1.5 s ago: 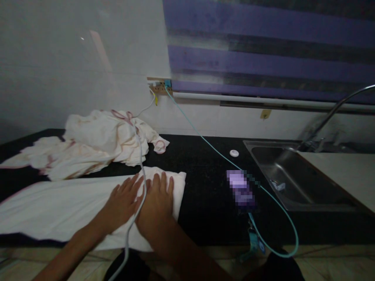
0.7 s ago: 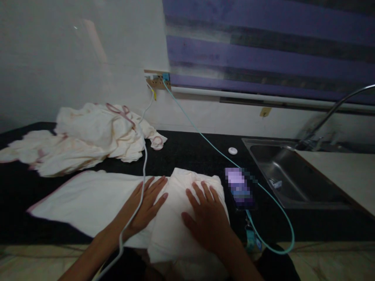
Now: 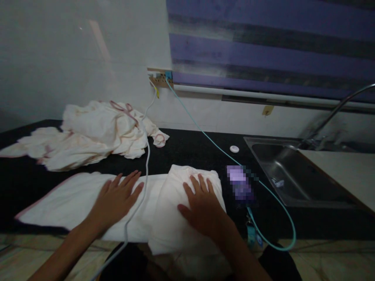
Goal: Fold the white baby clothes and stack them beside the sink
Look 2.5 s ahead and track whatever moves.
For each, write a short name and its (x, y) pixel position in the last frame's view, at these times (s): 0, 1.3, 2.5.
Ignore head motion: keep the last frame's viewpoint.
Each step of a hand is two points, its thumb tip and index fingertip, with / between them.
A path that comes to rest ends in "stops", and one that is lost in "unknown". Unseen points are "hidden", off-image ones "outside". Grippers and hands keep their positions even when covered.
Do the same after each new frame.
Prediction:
left hand: (139, 188)/(140, 175) (144, 188)/(138, 176) (210, 173)/(205, 176)
right hand: (178, 205)/(183, 183) (224, 218)/(225, 224) (215, 210)/(215, 214)

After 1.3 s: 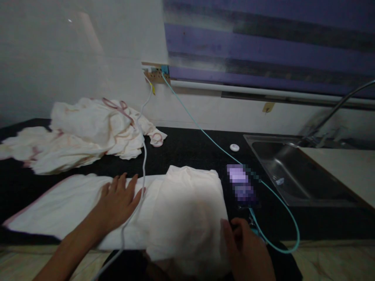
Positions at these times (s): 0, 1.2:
left hand: (140, 190)/(135, 178) (210, 174)/(205, 177)
right hand: (226, 222)/(226, 227) (216, 213)/(216, 217)

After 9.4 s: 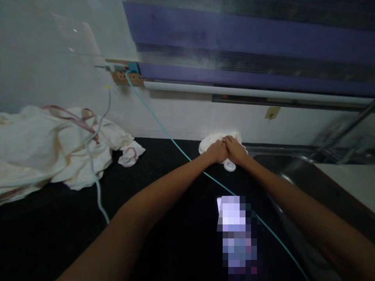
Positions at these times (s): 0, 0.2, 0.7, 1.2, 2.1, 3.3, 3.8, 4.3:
white baby garment with pink edge: (221, 143) (224, 147) (223, 147) (223, 149) (222, 147) (221, 154) stops
right hand: (226, 146)/(223, 139) (226, 150)/(225, 144) (226, 152)/(225, 144) (227, 152)/(225, 146) (219, 150)/(215, 143) (161, 177)/(154, 202) (152, 183)/(157, 196) (164, 176)/(157, 193)

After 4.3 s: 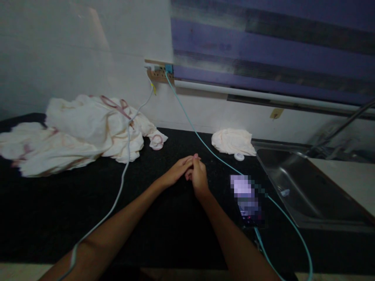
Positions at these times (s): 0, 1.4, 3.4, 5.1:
white long-sleeved baby garment with pink trim: hidden hidden (90, 172) (118, 178)
left hand: (196, 158)/(200, 162) (184, 153)/(184, 170) (151, 153)/(146, 159) (161, 153)/(167, 160)
right hand: (195, 153)/(187, 167) (182, 162)/(183, 168) (169, 179)/(170, 178) (160, 180)/(163, 172)

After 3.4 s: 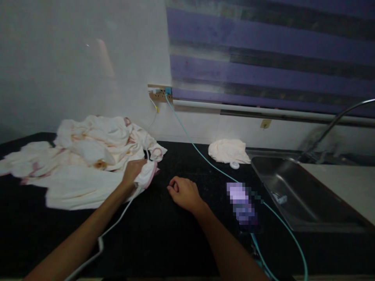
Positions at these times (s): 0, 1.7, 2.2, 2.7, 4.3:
white long-sleeved baby garment with pink trim: (97, 186) (123, 190) (124, 176) (129, 184) (140, 187)
left hand: (152, 165)/(147, 171) (161, 164)/(167, 171) (156, 176)/(151, 178) (171, 190)/(166, 196) (153, 177)/(148, 184)
right hand: (169, 189)/(170, 188) (161, 190)/(163, 182) (186, 172)/(182, 178) (171, 176)/(176, 186) (176, 184)/(176, 177)

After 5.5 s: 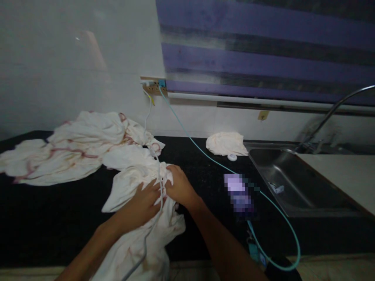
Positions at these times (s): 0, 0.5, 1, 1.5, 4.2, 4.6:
white long-sleeved baby garment with pink trim: (144, 207) (129, 212) (118, 206) (136, 211) (117, 176) (114, 186)
left hand: (161, 200)/(167, 193) (132, 194)/(144, 187) unknown
right hand: (170, 182)/(166, 168) (167, 189)/(168, 188) (169, 187)/(169, 183) (142, 197)/(147, 207) (171, 189)/(167, 181) (158, 185)/(167, 182)

